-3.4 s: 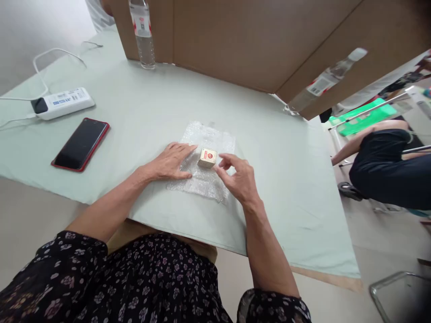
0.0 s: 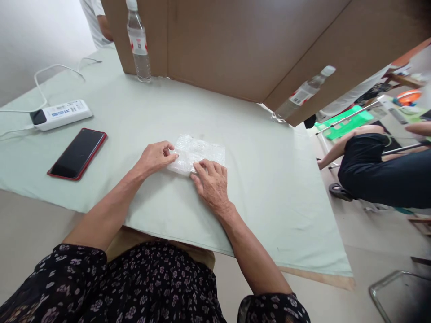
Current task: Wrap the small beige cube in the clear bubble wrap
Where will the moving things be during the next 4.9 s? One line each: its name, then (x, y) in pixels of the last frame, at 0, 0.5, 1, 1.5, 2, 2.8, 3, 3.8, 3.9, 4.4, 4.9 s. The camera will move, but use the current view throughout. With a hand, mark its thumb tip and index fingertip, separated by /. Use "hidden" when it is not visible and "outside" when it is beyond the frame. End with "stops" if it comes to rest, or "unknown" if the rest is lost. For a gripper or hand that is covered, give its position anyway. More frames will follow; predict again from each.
clear bubble wrap sheet: (197, 156) (197, 155) (207, 155) (208, 155) (207, 156) (208, 161) (208, 161) (207, 157) (207, 155) (207, 159) (204, 160)
left hand: (177, 156)/(174, 153) (178, 162)/(169, 165) (195, 166)/(188, 167) (194, 164)/(192, 165) (198, 167)/(199, 166) (197, 165)/(197, 160) (196, 164)/(198, 160) (198, 167)/(202, 164) (201, 166)/(203, 160) (199, 169)/(204, 156) (199, 169)/(205, 157)
right hand: (193, 174)/(192, 164) (194, 175)/(192, 164) (195, 175)/(192, 164) (196, 175)/(192, 165) (208, 170)/(205, 169) (224, 168)/(224, 166) (217, 169)/(221, 160) (205, 166)/(206, 154) (203, 170)/(203, 154) (213, 163)/(215, 157) (205, 154)/(207, 152)

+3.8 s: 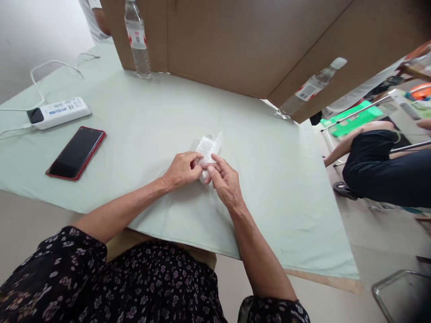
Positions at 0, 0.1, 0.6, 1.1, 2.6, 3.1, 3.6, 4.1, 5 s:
right hand: (206, 166)/(207, 153) (205, 170)/(205, 153) (215, 162)/(217, 156) (207, 153)/(209, 150) (199, 150)/(207, 153) (201, 144)/(209, 151) (214, 143)/(216, 147) (205, 148)/(209, 155) (208, 145)/(207, 146)

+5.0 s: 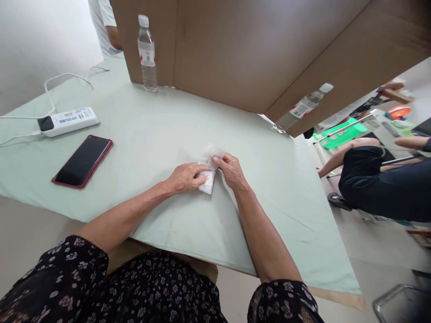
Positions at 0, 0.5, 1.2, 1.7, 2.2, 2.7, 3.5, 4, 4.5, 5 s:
small beige cube with red print: hidden hidden hidden (206, 184) (205, 185) (209, 184) (208, 191) (207, 192) stops
clear bubble wrap sheet: (208, 171) (208, 176) (200, 182) (207, 180) (206, 182) (210, 179) (208, 186) (209, 188) (206, 192) (209, 191)
left hand: (202, 178)/(209, 174) (204, 176)/(206, 163) (200, 179)/(201, 174) (203, 183)/(202, 178) (206, 180)/(201, 177) (209, 186)/(211, 178) (208, 193)/(210, 184) (209, 194)/(211, 186) (212, 197)/(206, 191) (209, 196)/(211, 188)
right hand: (212, 157)/(211, 158) (211, 175)/(207, 173) (201, 190)/(201, 179) (210, 179)/(209, 176) (202, 188)/(206, 174) (213, 182)/(212, 172) (218, 180)/(212, 176) (221, 179)/(219, 171) (209, 187)/(205, 185) (216, 184)/(217, 173)

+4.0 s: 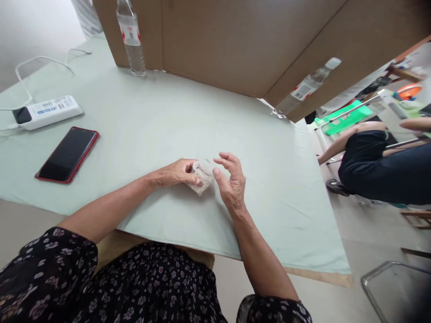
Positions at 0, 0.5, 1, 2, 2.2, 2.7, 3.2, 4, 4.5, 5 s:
small beige cube with red print: (200, 182) (199, 186) (200, 185) (202, 186) (202, 184) (202, 178) (198, 172) (189, 168) (192, 166) (198, 164)
clear bubble wrap sheet: (201, 178) (199, 183) (201, 181) (204, 183) (204, 180) (202, 176) (196, 169) (188, 169) (193, 168) (198, 166)
left hand: (201, 184)/(204, 176) (205, 187)/(199, 182) (201, 187)/(204, 178) (203, 191)/(204, 183) (202, 189)/(205, 179) (206, 180)/(207, 173) (205, 165)/(203, 162) (190, 164)/(194, 162) (184, 165)/(187, 154) (191, 173)/(197, 162)
right hand: (214, 169)/(212, 160) (201, 177)/(197, 175) (210, 174)/(210, 162) (214, 167)/(215, 164) (214, 169)/(216, 163) (210, 172)/(206, 170) (206, 174)/(199, 163) (194, 173)/(186, 161) (196, 175)/(208, 150) (194, 173)/(203, 151)

